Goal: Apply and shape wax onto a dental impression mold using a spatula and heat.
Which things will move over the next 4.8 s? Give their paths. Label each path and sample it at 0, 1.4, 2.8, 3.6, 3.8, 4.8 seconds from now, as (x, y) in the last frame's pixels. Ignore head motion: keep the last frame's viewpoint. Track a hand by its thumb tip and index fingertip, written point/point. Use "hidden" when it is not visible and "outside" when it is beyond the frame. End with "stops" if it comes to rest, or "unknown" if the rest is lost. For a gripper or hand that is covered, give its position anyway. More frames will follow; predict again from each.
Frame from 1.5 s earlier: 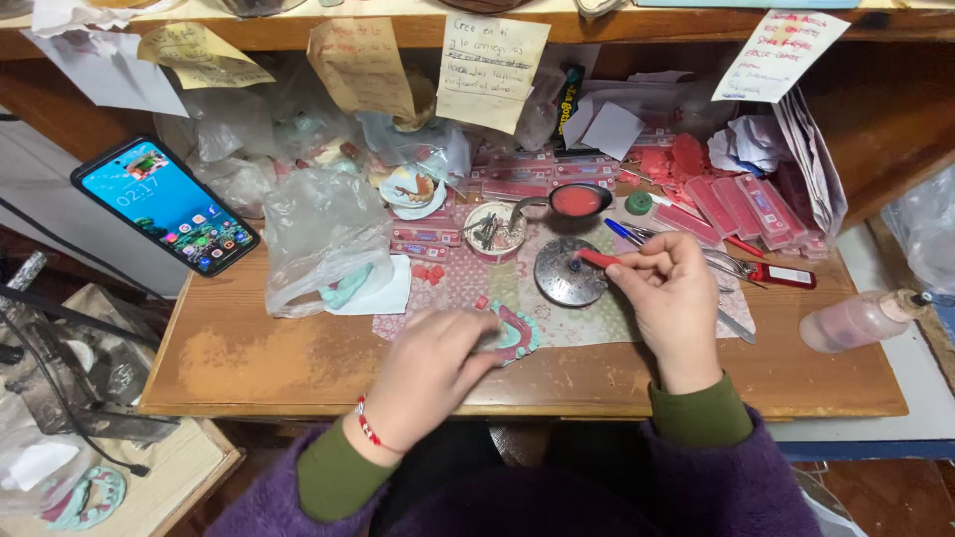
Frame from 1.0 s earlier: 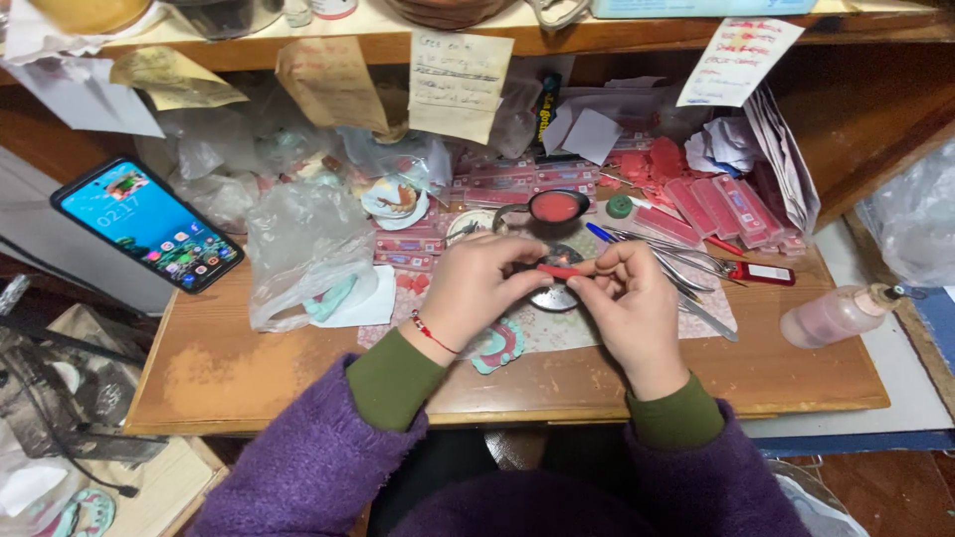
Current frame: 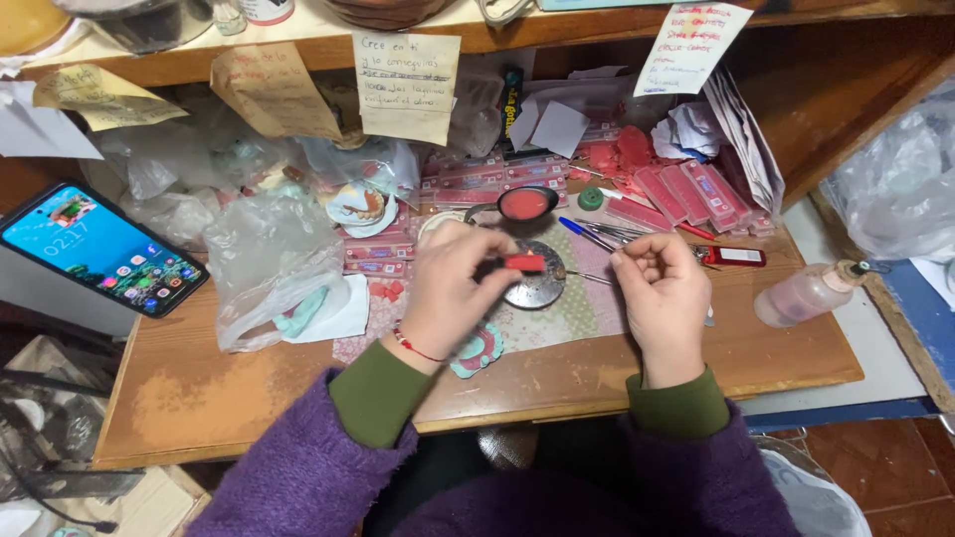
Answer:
red wax roll: (524, 263) (504, 272) (509, 280) (538, 257) stops
thin metal wax spatula: (594, 279) (621, 290) (621, 292) (627, 264) stops
left hand: (517, 275)/(506, 250) (484, 281)/(469, 238) (495, 290)/(479, 254) (468, 255)/(462, 214) (470, 257)/(464, 218) (468, 250)/(462, 224)
right hand: (615, 257)/(630, 253) (601, 286)/(609, 273) (589, 286)/(591, 278) (605, 265)/(615, 256) (611, 265)/(622, 257) (620, 257)/(623, 256)

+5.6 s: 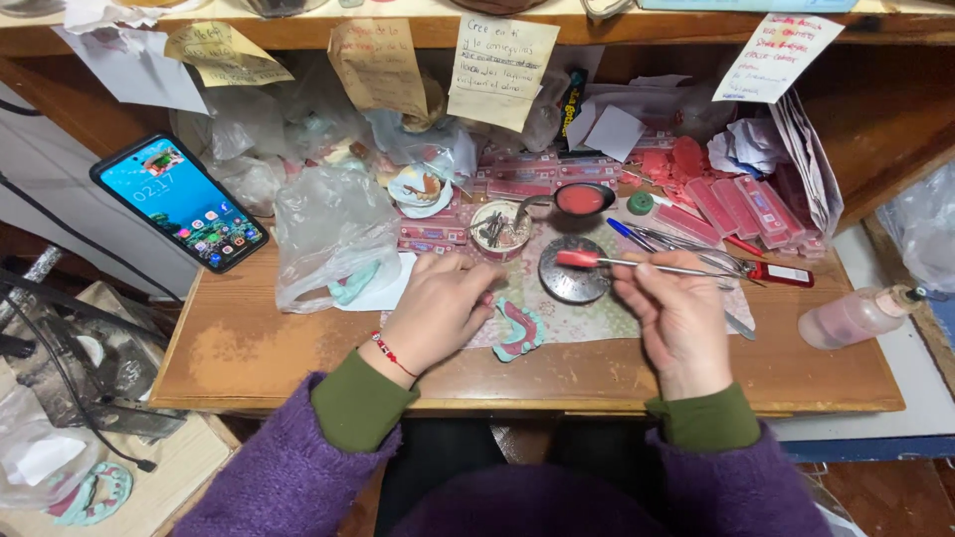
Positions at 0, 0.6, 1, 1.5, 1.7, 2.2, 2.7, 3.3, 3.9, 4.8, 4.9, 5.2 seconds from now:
red wax roll: (576, 258) (571, 265) (573, 277) (531, 295) (530, 300) (547, 313) (505, 305) (494, 341) (507, 346) (532, 340) (550, 337) (631, 341)
thin metal wax spatula: (667, 268) (659, 270) (662, 274) (620, 295) (624, 299) (630, 313) (680, 286) (683, 305) stops
left hand: (489, 305)/(499, 278) (476, 292)/(491, 274) (507, 313)/(501, 282) (522, 316)/(519, 276) (524, 318)/(522, 279) (540, 328)/(536, 294) (502, 319)/(481, 275) (494, 352)/(476, 318) (502, 353)/(494, 322) (531, 348)/(519, 325) (551, 344)/(542, 323) (622, 354)/(626, 336)
right hand: (648, 268)/(655, 259) (641, 272)/(649, 262) (645, 270)/(650, 276) (609, 295)/(620, 286) (606, 299)/(618, 292) (618, 312)/(626, 307) (691, 295)/(695, 281) (567, 341)/(565, 323) (523, 355)/(512, 335) (545, 355)/(542, 339) (560, 350)/(562, 335) (629, 350)/(633, 344)

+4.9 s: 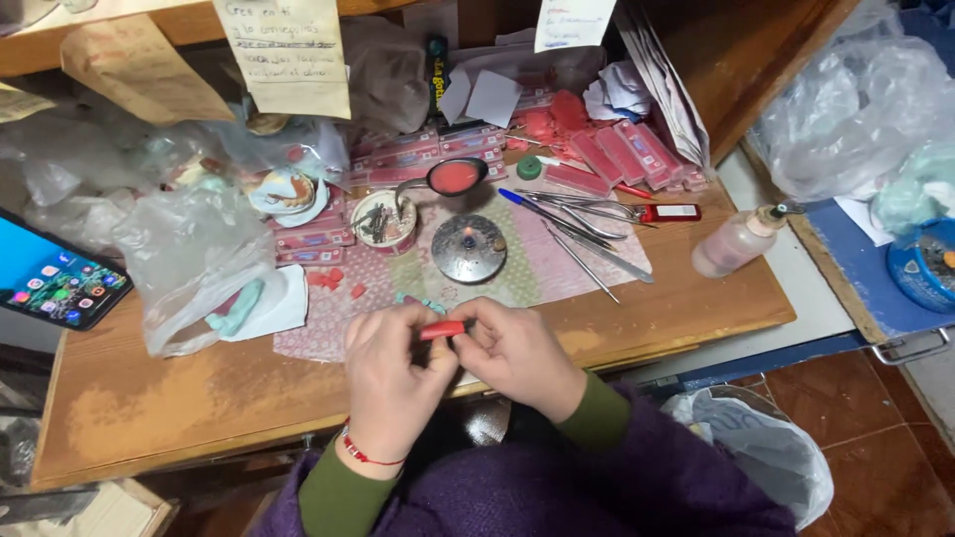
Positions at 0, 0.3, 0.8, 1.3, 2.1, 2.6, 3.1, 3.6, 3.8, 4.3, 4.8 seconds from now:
red wax roll: (442, 330) (522, 317) (537, 293) stops
flat metal scalpel: (615, 258) (615, 258) (615, 258) (620, 260) (556, 305) (554, 304) (549, 302) stops
left hand: (442, 337)/(424, 319) (512, 333)/(509, 316) (531, 300)/(526, 284) (539, 300)/(530, 283) stops
right hand: (458, 340)/(457, 324) (527, 325)/(531, 316) (639, 257)/(637, 248) (645, 285)/(642, 264) (590, 338)/(565, 305) (587, 343)/(561, 307) (592, 331)/(565, 300) stops

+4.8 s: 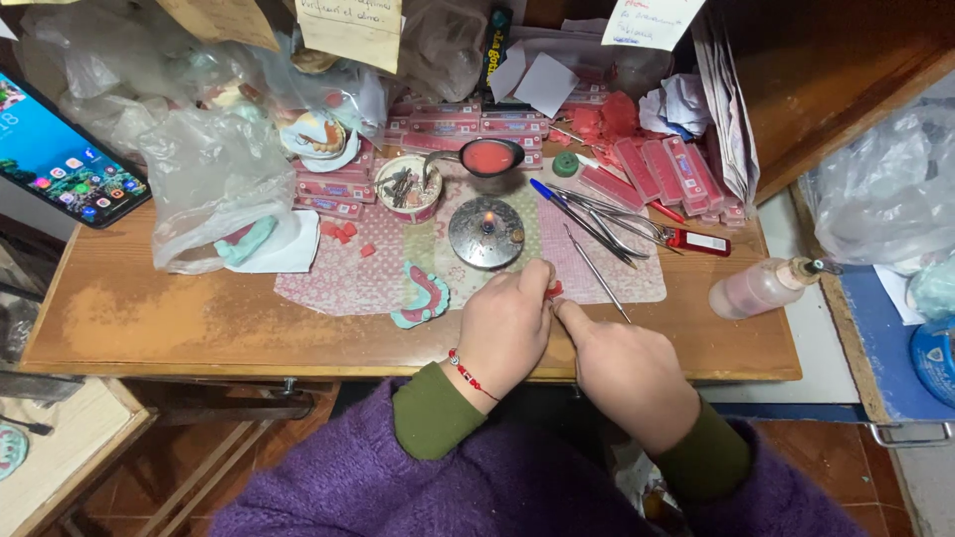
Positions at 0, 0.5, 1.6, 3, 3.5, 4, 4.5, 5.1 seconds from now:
red wax roll: (551, 291) (523, 310) (373, 254) stops
small red wax piece: hidden (559, 286) (492, 306) (431, 345) (438, 341) (442, 333) (439, 329) (436, 322)
flat metal scalpel: (551, 303) (579, 314) (632, 292) stops
left hand: (545, 298)/(543, 282) (528, 313)/(517, 301) (467, 322)/(468, 297) (422, 343)/(415, 276) (429, 340)/(422, 283) (430, 330)/(422, 278) (431, 325)/(421, 275) (422, 326)/(414, 278)
right hand: (588, 341)/(566, 308) (591, 327)/(571, 292) (492, 321)/(500, 302) (427, 357)/(418, 325) (432, 348)/(435, 326) (435, 337)/(441, 316) stops

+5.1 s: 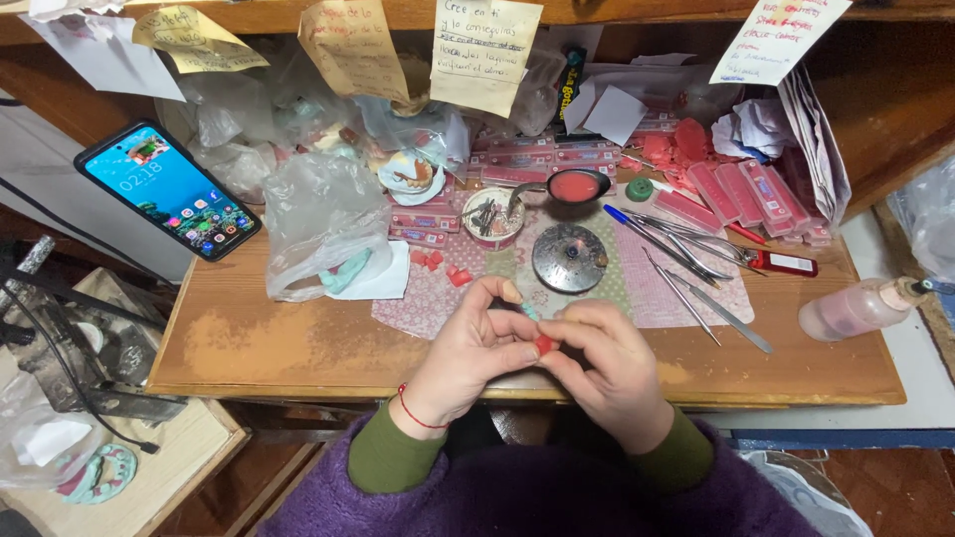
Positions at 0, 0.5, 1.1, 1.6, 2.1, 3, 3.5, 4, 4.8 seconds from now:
small red wax piece: (545, 343) (542, 346) (543, 345) (541, 342) (579, 246) (582, 244) (498, 343) (495, 345) (490, 346)
teal and pink dental mold: (528, 312) (528, 312) (528, 312) (528, 312) (528, 312) (528, 312) (492, 322) (497, 323) (501, 323)
left hand: (532, 346)/(518, 301) (530, 346)/(514, 299) (533, 344)/(512, 298) (529, 343)/(512, 299) (467, 341)/(436, 313) (479, 355)/(450, 325) (488, 363)/(469, 322) stops
right hand: (543, 353)/(549, 332) (540, 353)/(546, 331) (543, 351)/(548, 333) (541, 350)/(546, 334) (579, 260)/(590, 238) (579, 260)/(591, 236) (494, 351)/(505, 339) (496, 349)/(510, 341) (493, 355)/(498, 340)

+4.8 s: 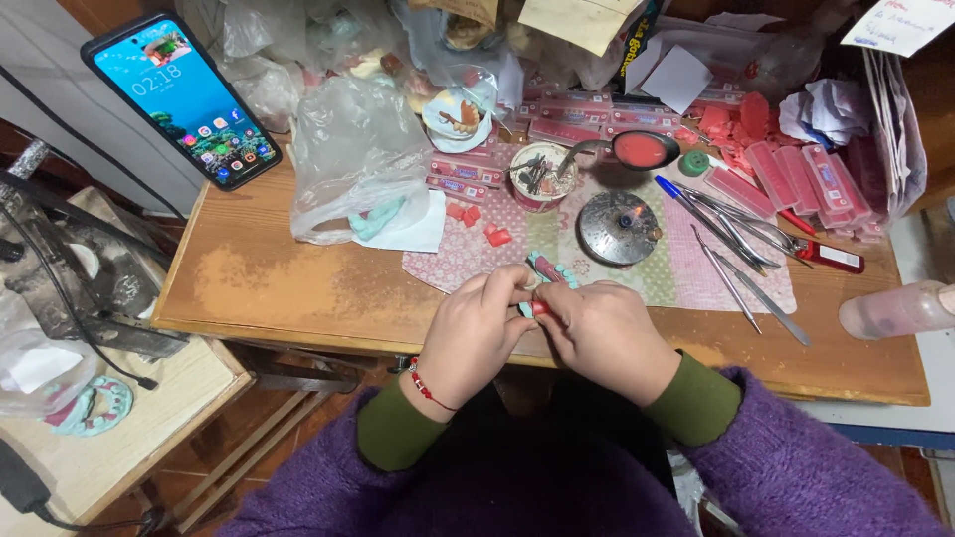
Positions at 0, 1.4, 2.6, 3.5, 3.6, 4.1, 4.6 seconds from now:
small red wax piece: (537, 307) (543, 309) hidden (529, 289) (530, 283) (524, 277) (524, 277)
left hand: (529, 322)/(521, 281) (547, 316)/(536, 293) (537, 323)/(554, 305) (519, 292)/(526, 254) (511, 289)/(519, 254) (496, 247)/(492, 237) (510, 254)/(511, 246)
right hand: (540, 317)/(546, 302) (548, 320)/(553, 308) (557, 323)/(550, 308) (565, 330)/(573, 267) (557, 326)/(573, 274) (544, 329)/(566, 290) (561, 333)/(580, 286)

